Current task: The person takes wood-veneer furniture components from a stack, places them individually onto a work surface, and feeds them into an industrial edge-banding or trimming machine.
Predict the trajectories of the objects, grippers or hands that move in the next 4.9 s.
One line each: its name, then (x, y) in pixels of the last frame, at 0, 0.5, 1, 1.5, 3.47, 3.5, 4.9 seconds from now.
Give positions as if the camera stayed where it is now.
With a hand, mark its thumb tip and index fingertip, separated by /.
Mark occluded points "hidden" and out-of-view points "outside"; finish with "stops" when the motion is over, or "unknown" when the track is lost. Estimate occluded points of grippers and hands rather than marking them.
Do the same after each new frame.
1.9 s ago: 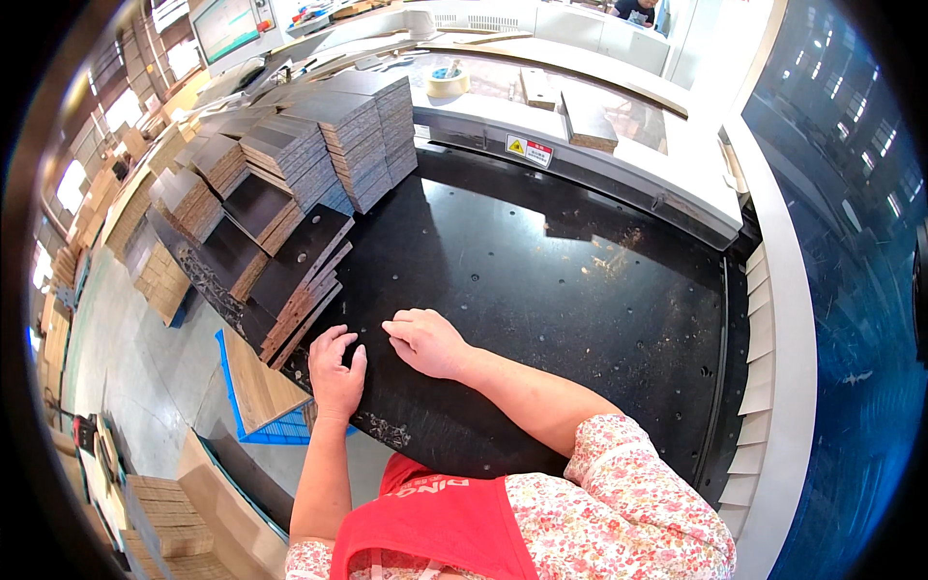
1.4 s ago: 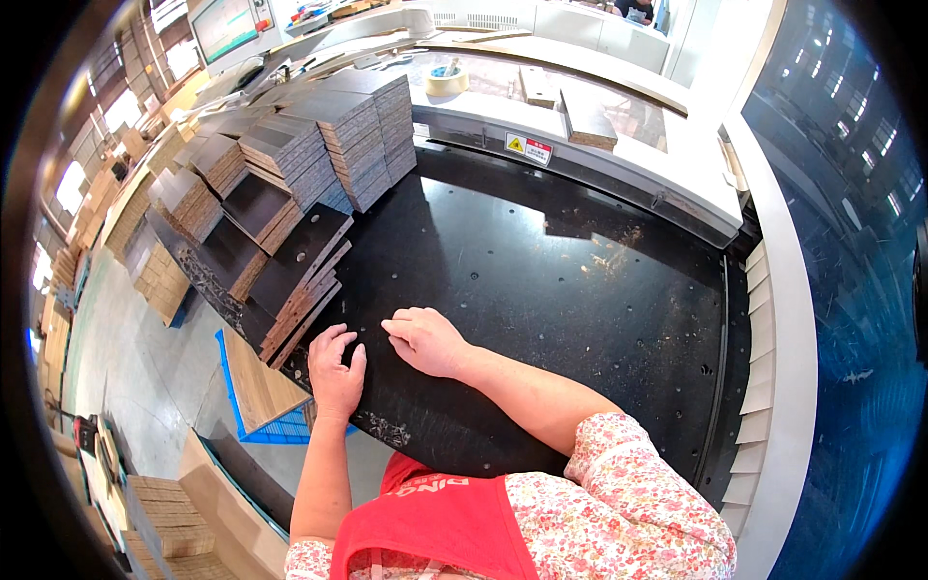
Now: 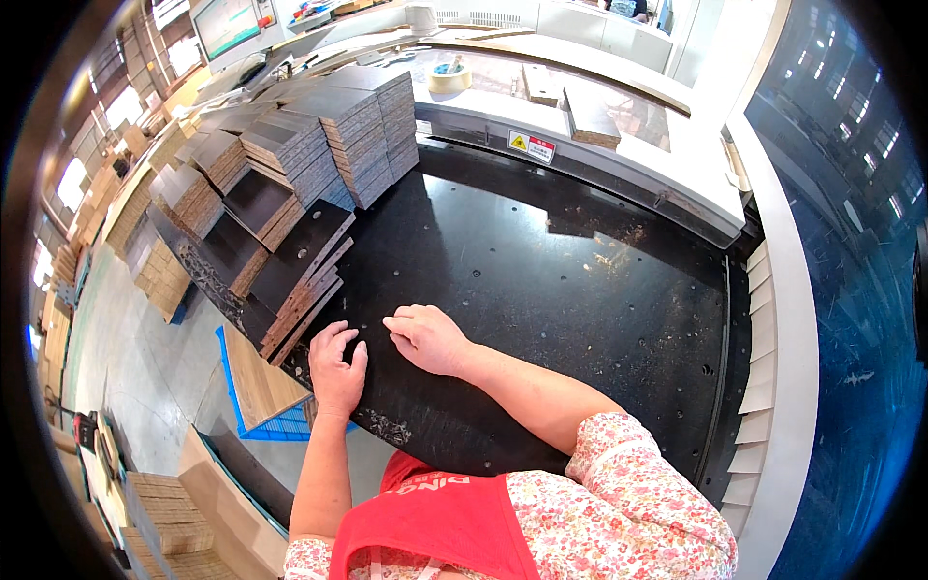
right hand: (394, 336)/(390, 329) (393, 337)/(390, 329) (393, 336)/(389, 328) (394, 337)/(391, 330) (392, 337)/(394, 333) (392, 337)/(395, 333) (602, 226)/(596, 217)

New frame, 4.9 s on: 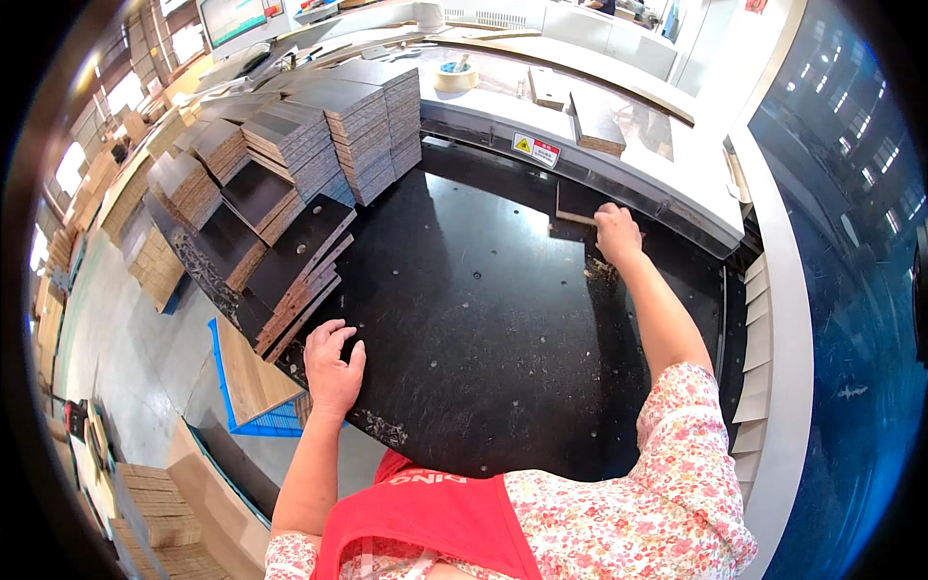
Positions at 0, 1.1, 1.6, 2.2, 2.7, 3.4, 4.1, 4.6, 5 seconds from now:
dark veneer panel with drilled holes: (584, 204) (635, 232) (617, 212) (625, 183) (632, 191) (586, 193) (315, 251) stops
left hand: (358, 347)/(351, 333) (363, 344)/(355, 330) (364, 343)/(357, 331) (365, 345)/(356, 332) (364, 344)/(357, 332) (371, 345)/(362, 332) (381, 341)/(371, 329) stops
right hand: (602, 232)/(597, 223) (632, 228)/(612, 207) (631, 255)/(616, 198) (624, 201)/(631, 195) (630, 202)/(638, 211) (583, 228)/(586, 219) (323, 205)/(331, 190) (279, 212)/(273, 177) (294, 200)/(293, 191)

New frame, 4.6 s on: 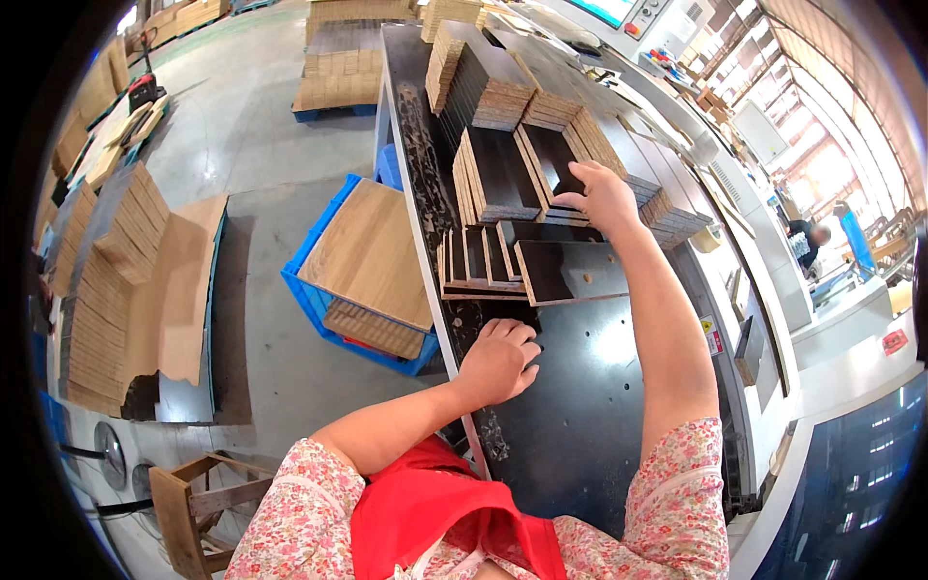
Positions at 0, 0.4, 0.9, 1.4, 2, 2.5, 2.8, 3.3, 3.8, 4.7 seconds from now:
dark rectangular veneer panel: (552, 159) (549, 159) (552, 158) (586, 160) (703, 448) (695, 496) (689, 484) (712, 486) (721, 487) (718, 491)
left hand: (534, 370)/(533, 354) (533, 370)/(534, 353) (532, 371)/(535, 353) (534, 371)/(536, 355) (517, 360)/(522, 345) (510, 356)/(518, 340) (508, 356)/(516, 340) (502, 351)/(509, 336) (498, 348)/(506, 333) (492, 338)/(501, 326)
right hand: (554, 200)/(571, 170) (569, 205)/(572, 196) (552, 194)/(560, 172) (618, 175)/(613, 168) (690, 471)/(688, 464) (681, 502)/(680, 500) (665, 498)/(677, 494) (692, 484)/(694, 489) (711, 485)/(707, 495) (709, 471)/(705, 491)

